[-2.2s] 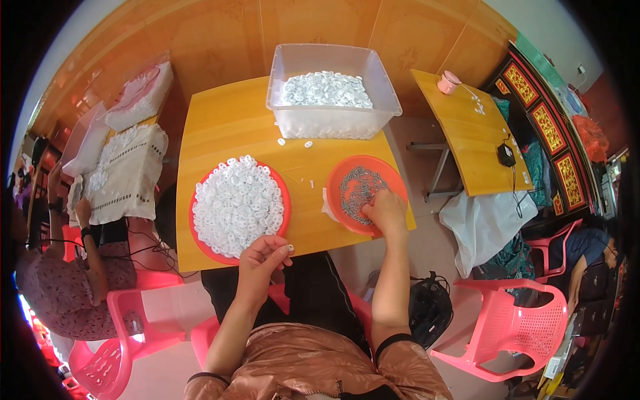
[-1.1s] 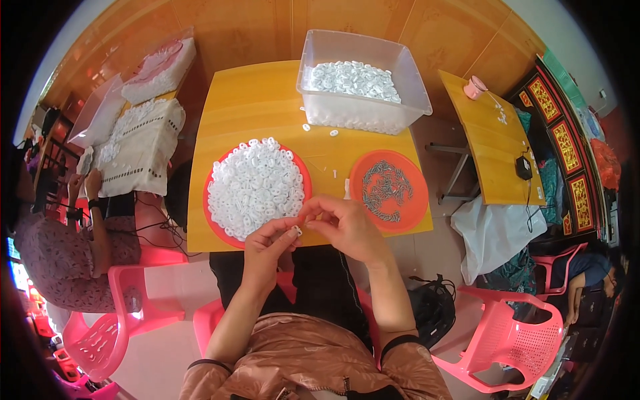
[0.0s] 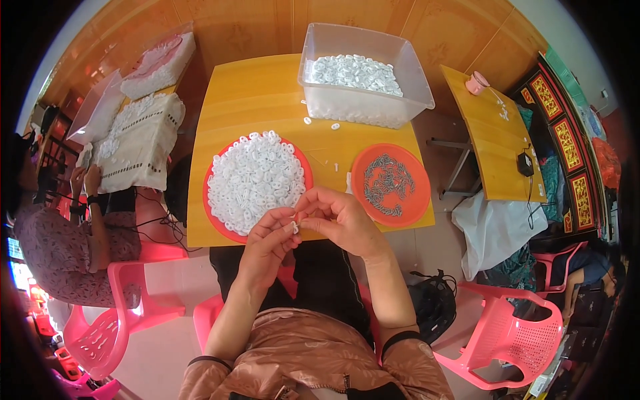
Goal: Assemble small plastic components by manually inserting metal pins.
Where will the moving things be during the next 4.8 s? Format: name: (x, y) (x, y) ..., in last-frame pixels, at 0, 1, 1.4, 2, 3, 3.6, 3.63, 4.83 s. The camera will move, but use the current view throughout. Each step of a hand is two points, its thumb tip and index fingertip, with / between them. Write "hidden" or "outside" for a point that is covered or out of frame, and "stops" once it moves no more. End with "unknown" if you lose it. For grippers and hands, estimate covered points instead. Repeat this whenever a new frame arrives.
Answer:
small white plastic insert: (294, 228) (294, 226) (293, 226) (290, 224) (279, 211) (269, 208) (268, 206) (278, 212)
white oval plastic shell: (335, 126) (335, 126) (335, 126) (335, 126) hidden (291, 148) (286, 155) (284, 200)
left hand: (290, 225)/(294, 210) (293, 225)/(292, 210) (294, 226)/(290, 211) (291, 227)/(284, 213) (281, 214)/(280, 203) (273, 209)/(269, 196) (272, 208)/(267, 194) (280, 216)/(273, 202)
right hand: (307, 221)/(303, 210) (306, 221)/(305, 210) (305, 221)/(304, 211) (301, 221)/(305, 211) (341, 132)/(341, 132) (308, 147)/(308, 148) (303, 155)/(300, 153) (297, 206)/(293, 196)

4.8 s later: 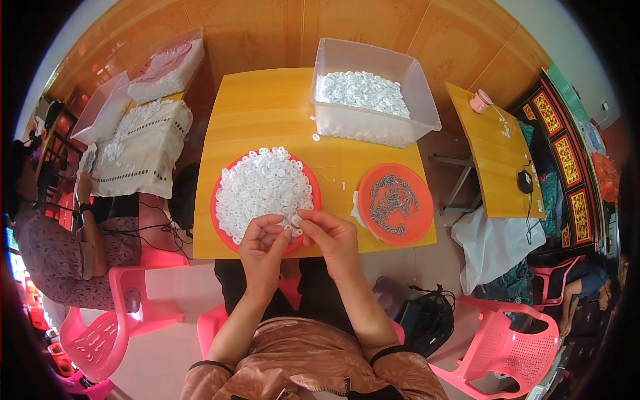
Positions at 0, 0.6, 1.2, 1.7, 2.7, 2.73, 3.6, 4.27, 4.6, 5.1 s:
white oval plastic shell: (296, 220) (294, 229) (286, 240) (288, 237) (288, 240) (288, 240) (278, 236) (284, 232) (289, 179) hidden
left hand: (289, 233)/(282, 219) (293, 240)/(285, 221) (295, 251)/(298, 232) (288, 240)/(297, 228) (275, 239)/(297, 231) (275, 239)/(297, 231) (266, 232)/(287, 222) (281, 233)/(295, 222) (286, 179)/(298, 179) (298, 100)/(296, 99)
right hand: (306, 224)/(302, 214) (304, 234)/(302, 223) (301, 239)/(315, 233) (298, 233)/(291, 243) (287, 248)/(299, 244) (287, 248)/(299, 245) (281, 245)/(286, 234) (295, 232)/(289, 251) (311, 221)/(297, 230) (318, 215)/(304, 220)

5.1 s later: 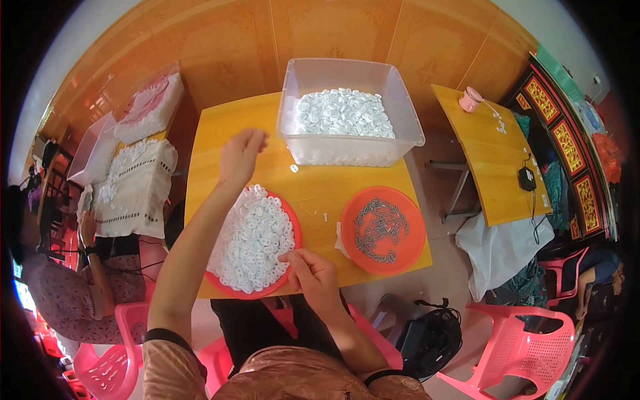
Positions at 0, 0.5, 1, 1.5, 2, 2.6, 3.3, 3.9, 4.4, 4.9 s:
small white plastic insert: (288, 147) (290, 156) (292, 164) (283, 169) (281, 217) (281, 306) (281, 337) (277, 350) (268, 338) hidden
left hand: (268, 134)/(267, 131) (300, 172)/(296, 149) (312, 199)/(298, 169) (285, 171)/(282, 164) (285, 176)/(284, 173) (275, 294)/(281, 297) (276, 331)/(278, 325) (275, 343)/(277, 336) (267, 333)/(268, 323) (236, 321)/(237, 313)
right hand: (295, 256)/(283, 261) (295, 255)/(285, 261) (283, 266)/(274, 272) (283, 269)/(273, 272) (340, 240)/(342, 237) (415, 225)/(418, 225) (408, 222)/(413, 220) (404, 220)/(412, 215) (353, 238)/(359, 237) (240, 342)/(231, 340)

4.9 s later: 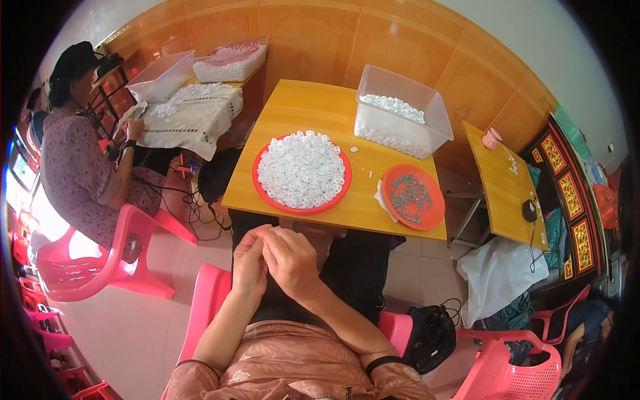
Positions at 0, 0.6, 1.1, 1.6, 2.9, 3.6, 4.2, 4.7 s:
right hand: (272, 243)/(267, 234) (278, 237)/(277, 225) (282, 234)/(279, 222) (283, 235)/(276, 224) (283, 235)/(278, 217) stops

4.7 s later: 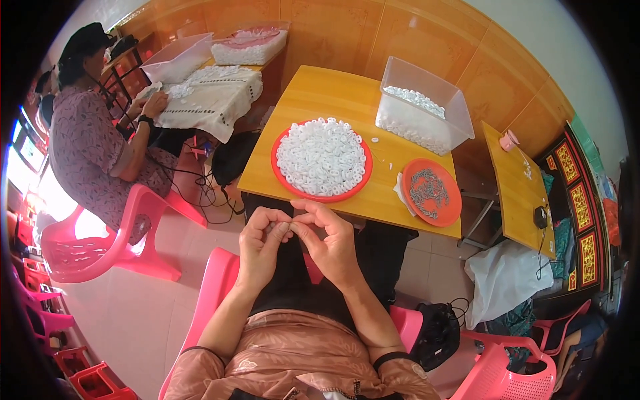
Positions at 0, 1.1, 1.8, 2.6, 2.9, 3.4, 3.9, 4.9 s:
white oval plastic shell: (375, 140) (375, 140) (375, 140) (375, 140) (375, 140) (375, 140) (357, 162) (310, 219)
left hand: (288, 224)/(290, 220) (285, 223)/(284, 206) (285, 223)/(285, 207) (287, 226)/(279, 208) (287, 225)/(279, 208) (286, 221)/(281, 207) (285, 225)/(282, 215) (292, 231)/(287, 213)
right hand: (300, 224)/(299, 203) (301, 220)/(296, 219) (300, 221)/(295, 219) (297, 223)/(294, 221) (295, 222)/(292, 219) (366, 157)/(362, 158) (376, 141)/(376, 142) (322, 215)/(316, 203)

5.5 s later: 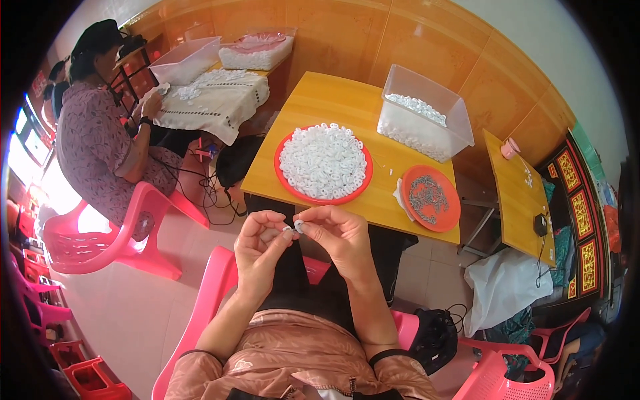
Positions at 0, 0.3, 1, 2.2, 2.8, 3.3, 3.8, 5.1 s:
white oval plastic shell: (299, 226) (295, 229) (291, 235) (281, 225) (281, 232) (278, 231) (279, 223) hidden
left hand: (292, 233)/(283, 218) (293, 236)/(282, 219) (294, 249)/(305, 225) (277, 230)/(292, 220) (275, 232)/(293, 223) (268, 228)/(289, 225) (270, 225)/(280, 209) (242, 293)/(243, 280)
right hand: (307, 227)/(304, 218) (305, 229)/(304, 214) (303, 232)/(316, 194) (289, 236)/(290, 236) (283, 242)/(294, 230) (278, 241)/(291, 236) (285, 232)/(286, 227) (341, 187)/(339, 183)

